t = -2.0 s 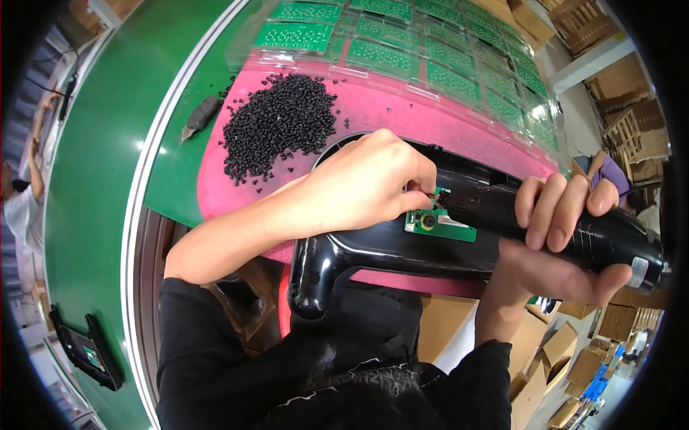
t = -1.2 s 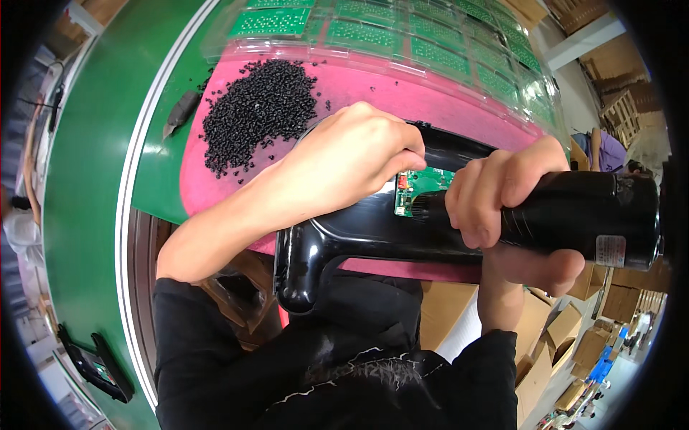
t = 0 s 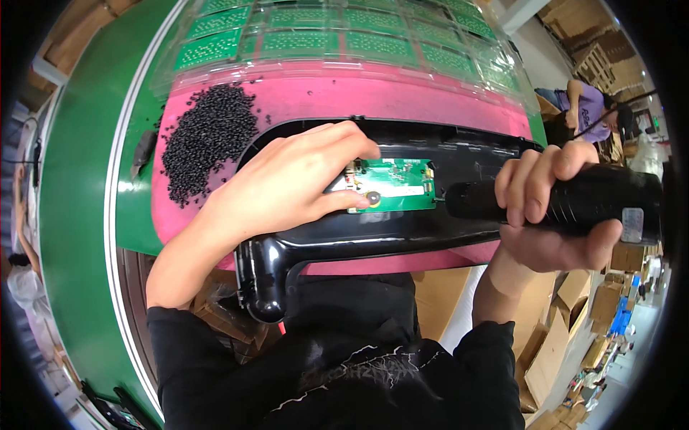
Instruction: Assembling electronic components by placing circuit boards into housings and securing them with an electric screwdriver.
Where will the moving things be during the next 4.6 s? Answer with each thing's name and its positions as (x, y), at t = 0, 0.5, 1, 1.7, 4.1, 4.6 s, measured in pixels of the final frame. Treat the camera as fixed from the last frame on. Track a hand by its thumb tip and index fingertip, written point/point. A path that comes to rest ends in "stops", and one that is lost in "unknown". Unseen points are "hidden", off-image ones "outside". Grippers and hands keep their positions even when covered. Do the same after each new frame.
black electric screwdriver: (554, 201) (540, 201) (546, 186) (525, 125) stops
green circuit board: (392, 185) (390, 186) (392, 185) (391, 209) hidden hidden
left hand: (360, 202)/(370, 154) (344, 207)/(363, 159) (348, 156)/(359, 127) (331, 164)/(319, 153) unknown
right hand: (626, 240)/(563, 158) (609, 249)/(547, 167) (582, 227)/(506, 143) (591, 213)/(593, 181) unknown

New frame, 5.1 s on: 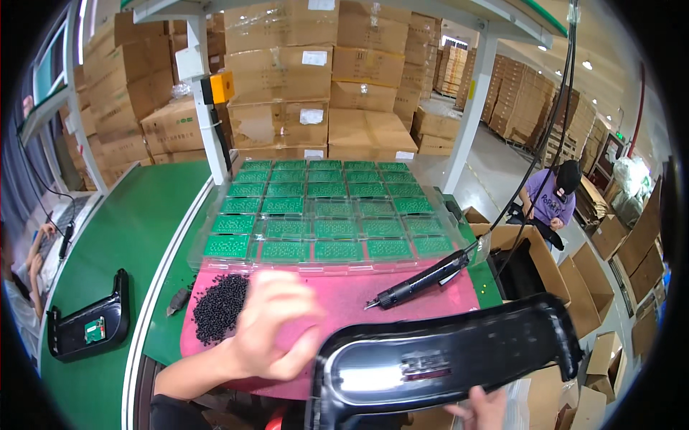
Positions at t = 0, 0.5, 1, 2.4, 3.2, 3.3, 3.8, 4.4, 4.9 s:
glossy black plastic housing: (441, 360) (376, 361) (380, 362) (364, 357) stops
green circuit board: hidden hidden hidden (335, 286) (351, 353) (351, 353) (349, 349) stops
left hand: (316, 337)/(317, 318) (314, 332)/(307, 324) (324, 332)/(317, 323) (310, 325)/(299, 271) (323, 374)/(329, 338) (324, 372)/(328, 336) (321, 370)/(325, 335) (328, 370)/(325, 336) (260, 302)/(259, 296)
right hand: (475, 387)/(478, 370) (392, 385)/(389, 378) (423, 396)/(419, 385) (338, 313)/(358, 242) (382, 372)/(380, 334) (381, 369)/(379, 333) (379, 368)/(376, 331) (382, 366)/(380, 322) (469, 259)/(466, 239)

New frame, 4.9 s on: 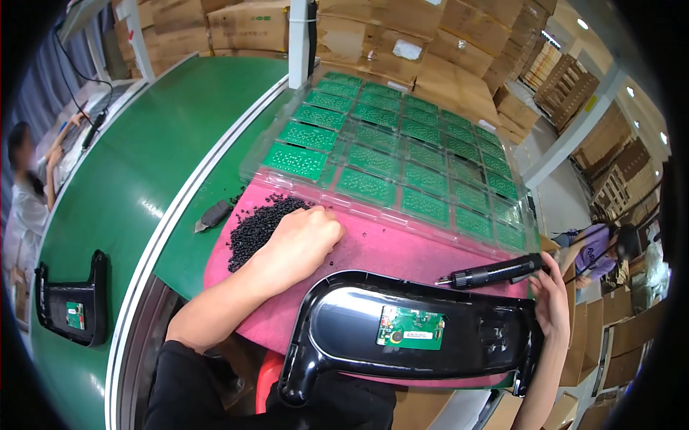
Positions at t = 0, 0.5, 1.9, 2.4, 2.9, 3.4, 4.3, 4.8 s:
black electric screwdriver: (497, 272) (502, 253) (530, 323) (525, 316) (527, 333) (517, 340) (509, 336) (492, 325)
left hand: (328, 246)/(329, 238) (333, 240)/(334, 234) (363, 322)/(393, 316) (368, 326)/(391, 321) (374, 323)/(398, 317) (402, 327)/(416, 314) (399, 326)/(408, 313) (396, 290)/(397, 280)
right hand: (542, 274)/(544, 253) (521, 237)/(515, 220) (536, 327)/(520, 299) (512, 319)/(509, 289) (559, 344)/(536, 312) (568, 358)/(543, 321) (566, 354)/(538, 316) (500, 333)/(483, 295)

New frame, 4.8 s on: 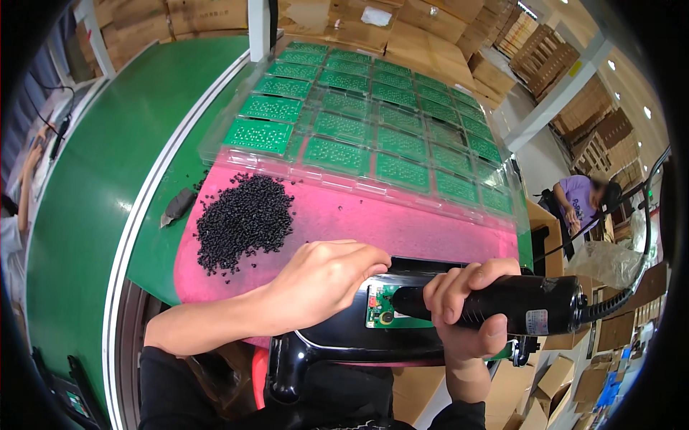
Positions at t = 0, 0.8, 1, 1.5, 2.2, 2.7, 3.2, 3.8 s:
black electric screwdriver: (490, 302) (493, 300) (489, 291) (514, 320) (502, 350) (503, 351) (488, 330) (489, 322)
left hand: (381, 269)/(381, 258) (382, 283)/(367, 274) (381, 284)/(361, 277) (388, 321)/(381, 308) (386, 327)/(381, 307) (384, 328)/(381, 310) (390, 306)/(370, 293) (376, 296)/(365, 287)
right hand: (505, 319)/(480, 272) (491, 313)/(471, 271) (458, 311)/(448, 270) (568, 357)/(537, 311) (533, 412)/(524, 347) (533, 420)/(526, 353) (498, 369)/(474, 315) (439, 374)/(442, 318)

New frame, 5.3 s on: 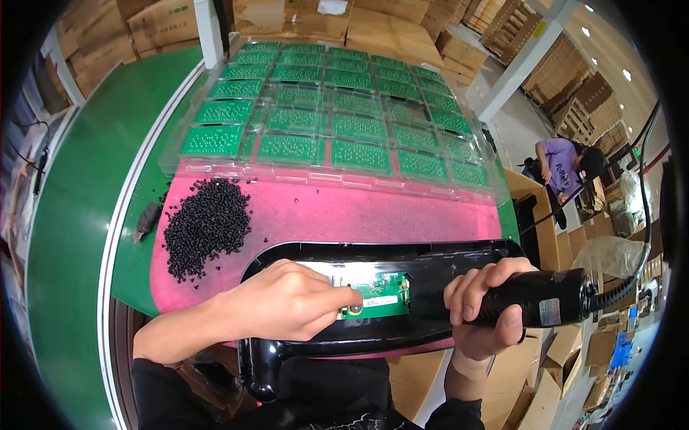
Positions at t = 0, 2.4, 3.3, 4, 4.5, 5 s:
black electric screwdriver: (511, 299) (466, 213) stops
glossy black plastic housing: (388, 306) (57, 238) (52, 332) stops
glossy black plastic housing: hidden (461, 372) (505, 365) (389, 303) stops
left hand: (332, 305)/(352, 299) (55, 240)/(49, 228) (404, 380)/(424, 334) outside outside/(436, 429) (425, 406)/(464, 387)
right hand: (515, 310)/(499, 272) (446, 393)/(459, 395) (510, 416)/(545, 368) (463, 162)/(466, 146) (461, 145)/(458, 130) (451, 138)/(451, 131)

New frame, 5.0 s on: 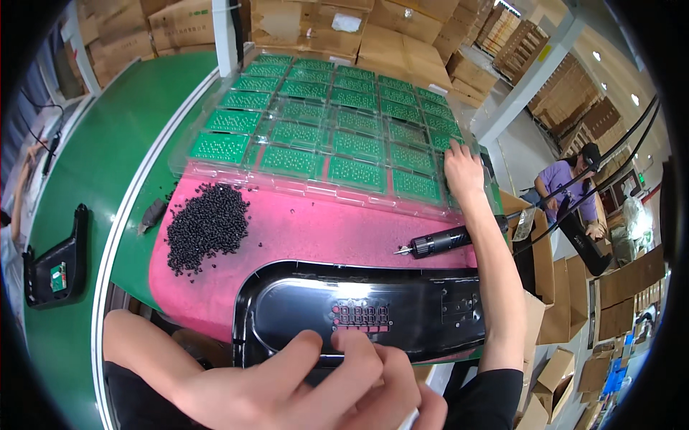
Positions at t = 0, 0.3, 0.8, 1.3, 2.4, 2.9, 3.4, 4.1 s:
black electric screwdriver: (454, 238) (454, 238) (454, 238) (454, 238) (454, 238) (454, 238) (454, 238) (466, 220)
green circuit board: hidden hidden (452, 163) (360, 353) (363, 315) stops
left hand: (385, 407)/(422, 394) (375, 427)/(403, 404) (391, 334)/(416, 291) (342, 353)/(370, 341) (327, 335)/(336, 293) (326, 334)/(334, 292) (320, 289)/(314, 263) (300, 229)/(305, 226)
right hand: (453, 163)/(452, 156) (455, 161)/(455, 143) (461, 238)/(470, 179) (391, 356)/(409, 325) (395, 339)/(402, 294) (394, 338)/(399, 294) (457, 296)/(474, 260) (466, 213)/(469, 193)

